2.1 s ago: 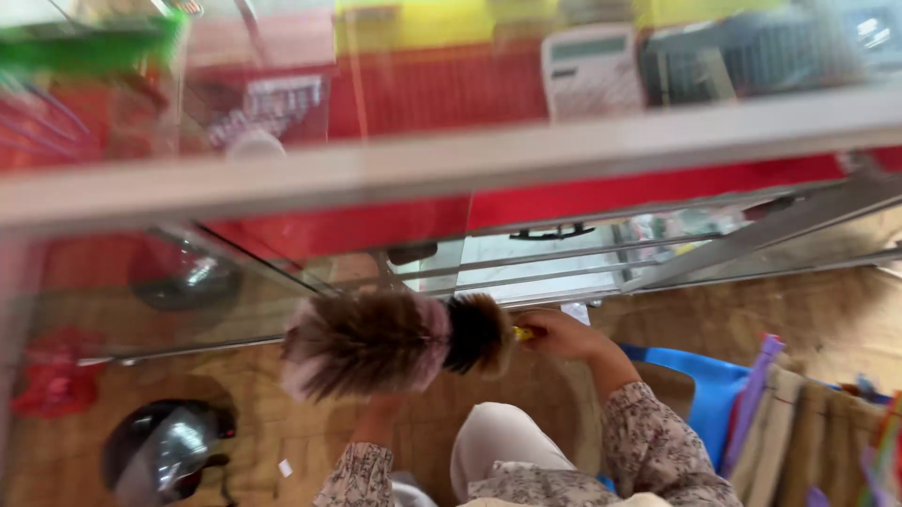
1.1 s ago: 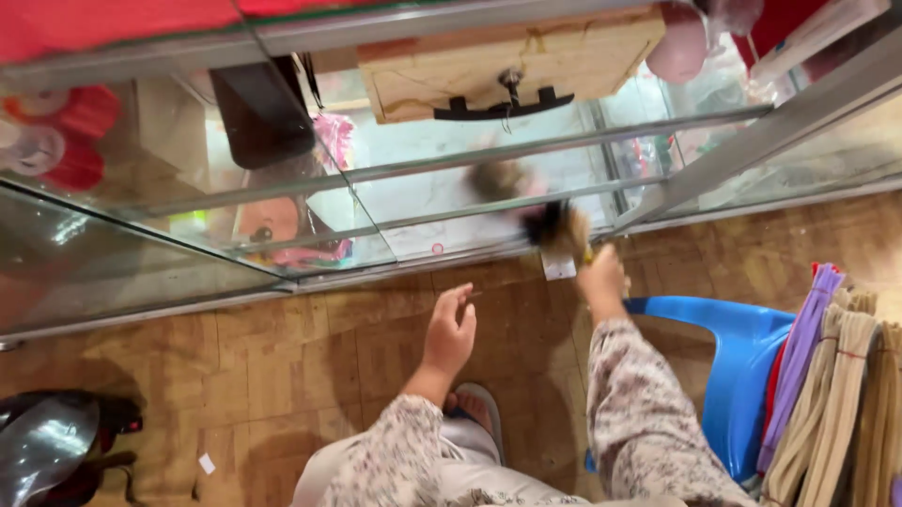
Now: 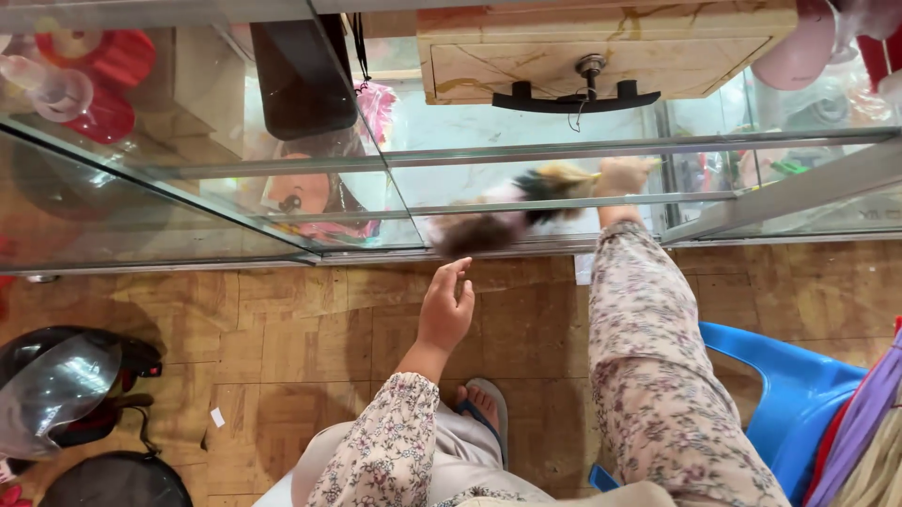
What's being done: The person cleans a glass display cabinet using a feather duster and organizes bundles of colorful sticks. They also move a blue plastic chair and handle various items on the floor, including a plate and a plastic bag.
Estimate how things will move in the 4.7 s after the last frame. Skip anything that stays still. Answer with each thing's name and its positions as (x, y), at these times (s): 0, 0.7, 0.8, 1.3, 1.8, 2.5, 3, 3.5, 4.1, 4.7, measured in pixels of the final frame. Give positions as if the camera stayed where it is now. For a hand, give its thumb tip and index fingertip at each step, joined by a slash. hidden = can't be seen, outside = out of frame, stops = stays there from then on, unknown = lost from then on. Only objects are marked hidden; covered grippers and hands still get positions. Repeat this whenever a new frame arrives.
feather duster with yellow handle: (524, 201) (482, 273) (519, 271) (495, 282) (595, 262) (553, 255) (605, 151) (455, 171) (471, 248) (564, 279)
left hand: (468, 282)/(467, 260) (451, 283)/(450, 261) (448, 283)/(446, 263) (444, 274)/(440, 253) (469, 336)/(473, 311) (458, 318)/(464, 295) (453, 298)/(454, 274) (451, 289)/(450, 264) (454, 293)/(453, 269) (457, 295)/(456, 271)
right hand: (599, 172)/(604, 172) (502, 349)/(505, 341) (514, 348)/(518, 345) (503, 346)/(511, 349) (567, 332)/(567, 345) (580, 317)/(588, 317) (601, 222)/(608, 216) (520, 216)/(524, 210) (516, 328)/(518, 316) (526, 339)/(532, 342)

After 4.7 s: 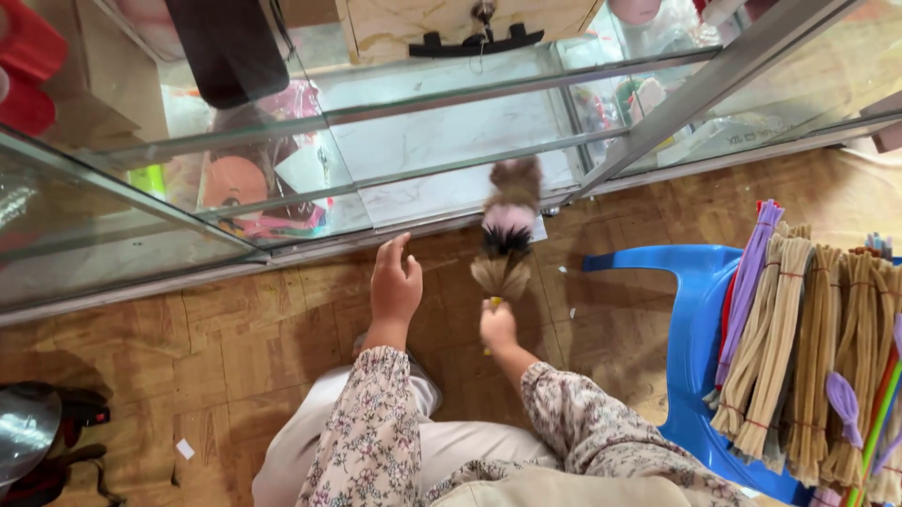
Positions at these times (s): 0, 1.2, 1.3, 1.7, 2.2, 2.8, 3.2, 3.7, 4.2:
feather duster with yellow handle: (507, 237) (510, 145) (525, 174) (471, 204) (516, 228) (470, 210) (559, 251) (573, 121) (539, 108)
left hand: (412, 257)/(407, 234) (398, 240)/(396, 219) (400, 239)/(399, 218) (396, 240)/(396, 218) (395, 243)/(393, 220) (401, 239)/(398, 215) (395, 243)/(392, 222) (390, 244)/(387, 223) (387, 240)/(383, 220)
right hand: (484, 297)/(490, 301) (475, 174)/(468, 181) (482, 206)/(473, 211) (427, 250)/(422, 253) (456, 259)/(448, 267) (439, 266)/(438, 274) (543, 309)/(548, 307) (594, 200)/(602, 190) (572, 166)/(582, 154)

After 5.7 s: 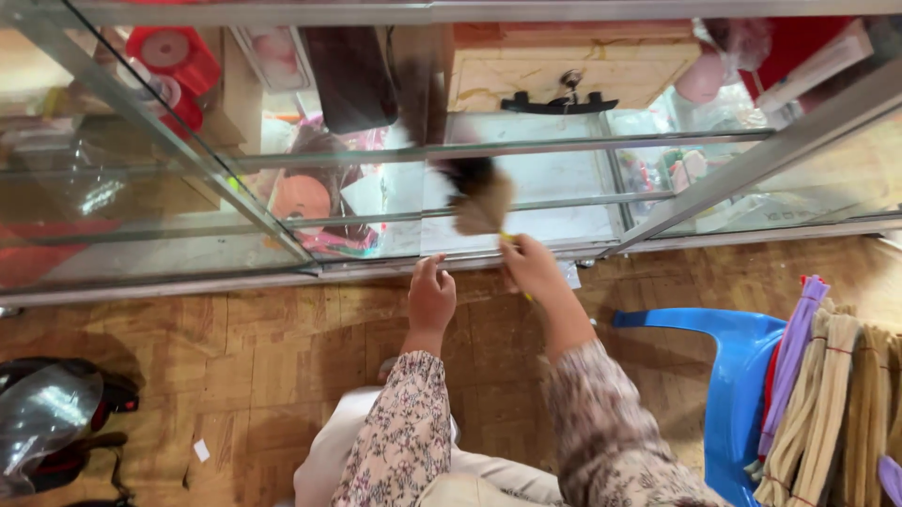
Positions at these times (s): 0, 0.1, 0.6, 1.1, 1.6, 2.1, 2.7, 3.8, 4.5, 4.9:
feather duster with yellow handle: (472, 176) (452, 173) (496, 183) (550, 175) (558, 238) (574, 273) (482, 195) (489, 173) (578, 186) (531, 281)
left hand: (444, 271)/(443, 255) (450, 274)/(448, 257) (437, 272)/(435, 257) (436, 272)/(434, 258) (427, 275)/(424, 260) (426, 277)/(424, 262) (422, 271)/(418, 255) (429, 274)/(427, 259) (428, 271)/(426, 257) (440, 263)/(438, 248)
right hand: (504, 244)/(509, 259) (488, 224)/(488, 241) (499, 251)/(490, 259) (517, 234)/(508, 239) (491, 276)/(483, 280) (538, 319)/(541, 323) (489, 253)/(493, 262) (496, 213)/(500, 236) (571, 215)/(559, 230) (499, 325)/(491, 335)

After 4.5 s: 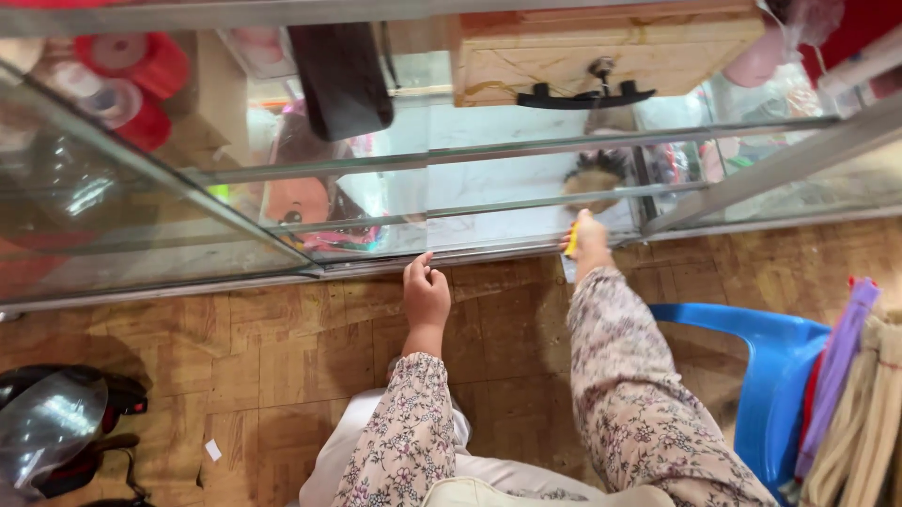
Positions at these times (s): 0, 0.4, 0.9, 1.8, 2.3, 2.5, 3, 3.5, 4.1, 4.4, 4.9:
feather duster with yellow handle: (595, 172) (543, 276) (582, 282) (693, 285) (693, 293) (687, 299) (764, 260) (732, 240) (727, 236) (688, 232) (709, 233)
left hand: (434, 271)/(431, 255) (446, 262)/(444, 245) (442, 278)/(440, 261) (462, 287)/(460, 271) (469, 283)/(467, 267) (494, 268)/(493, 252) (503, 278)/(503, 263) (507, 271)/(506, 257) stops
right hand: (587, 203)/(573, 220) (510, 322)/(501, 332) (552, 335)/(544, 349) (734, 365)/(740, 350) (732, 359)/(736, 345) (750, 326)/(767, 315) (883, 262)/outside (830, 245)/(849, 252) (821, 241)/(848, 245) (754, 243)/(773, 240) (775, 249)/(796, 249)

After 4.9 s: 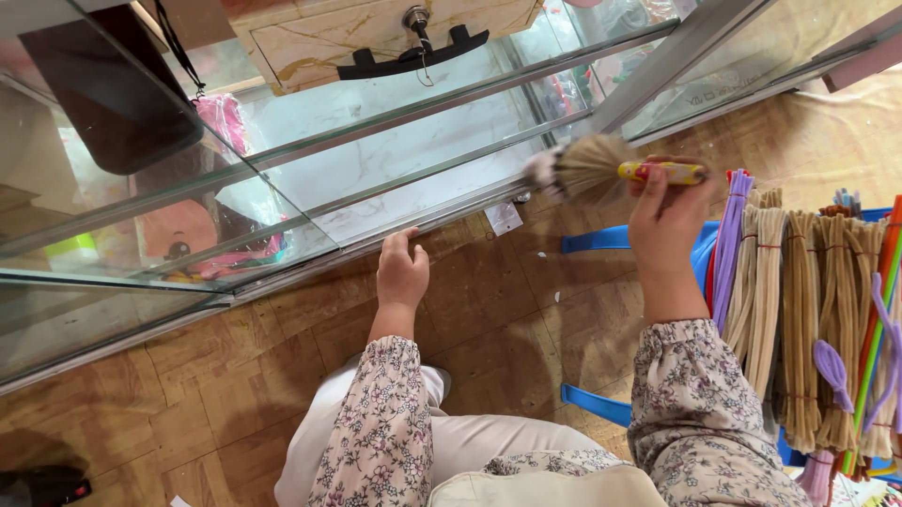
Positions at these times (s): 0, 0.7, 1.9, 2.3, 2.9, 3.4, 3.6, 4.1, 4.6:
feather duster with yellow handle: (592, 168) (507, 238) (413, 296) (325, 343) stops
blue plastic chair: (705, 268) (705, 268) (705, 268) (705, 268) (705, 268) (705, 268) (705, 268) (798, 341) (769, 320)
pile of colorful stick bundles: (806, 317) (806, 317) (806, 317) (806, 317) (806, 317) (806, 317) (806, 317) (800, 330) (753, 308)
left hand: (418, 246)/(415, 231) (397, 250)/(393, 237) (388, 240)/(387, 227) (331, 243)/(328, 225) (416, 236)/(418, 215) (601, 295)/(612, 268) (612, 327)/(630, 305) (655, 279)/(663, 256) (622, 236)/(606, 228)
right hand: (653, 168)/(672, 163) (631, 216)/(633, 216) (489, 259)/(485, 266) (332, 329)/(324, 336) (391, 268)/(386, 267) (636, 300)/(634, 294) (722, 409)/(742, 405) (890, 450)/(884, 442) (889, 429)/(885, 424)

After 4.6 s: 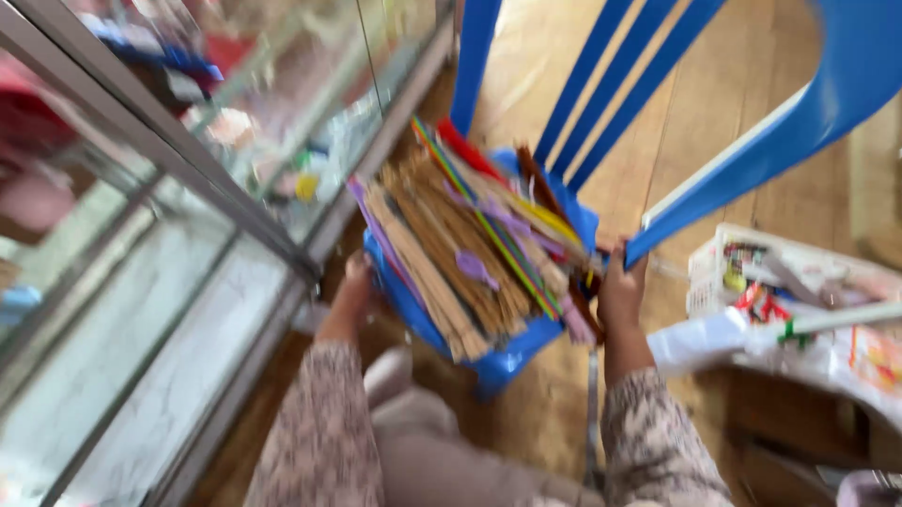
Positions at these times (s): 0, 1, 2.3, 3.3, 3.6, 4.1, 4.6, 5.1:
blue plastic chair: (514, 232) (470, 163) (325, 279) (335, 279) (403, 249) (432, 199) stops
pile of colorful stick bundles: (472, 246) (449, 175) (388, 379) (380, 336) (419, 308) (442, 283) (429, 273) (428, 255)
left hand: (368, 269)/(365, 268) (312, 212)/(303, 192) (316, 474)/(304, 461) (293, 422)/(303, 409) (315, 360)/(332, 351) (341, 323)/(354, 316) (295, 322)/(268, 307) (438, 315)/(431, 258)
right hand: (618, 248)/(622, 242) (652, 74)/(643, 71) (431, 228)/(421, 224) (448, 180)/(439, 172) (535, 149)/(523, 141) (561, 183)/(569, 155) (512, 227)/(507, 209) (447, 292)/(433, 232)

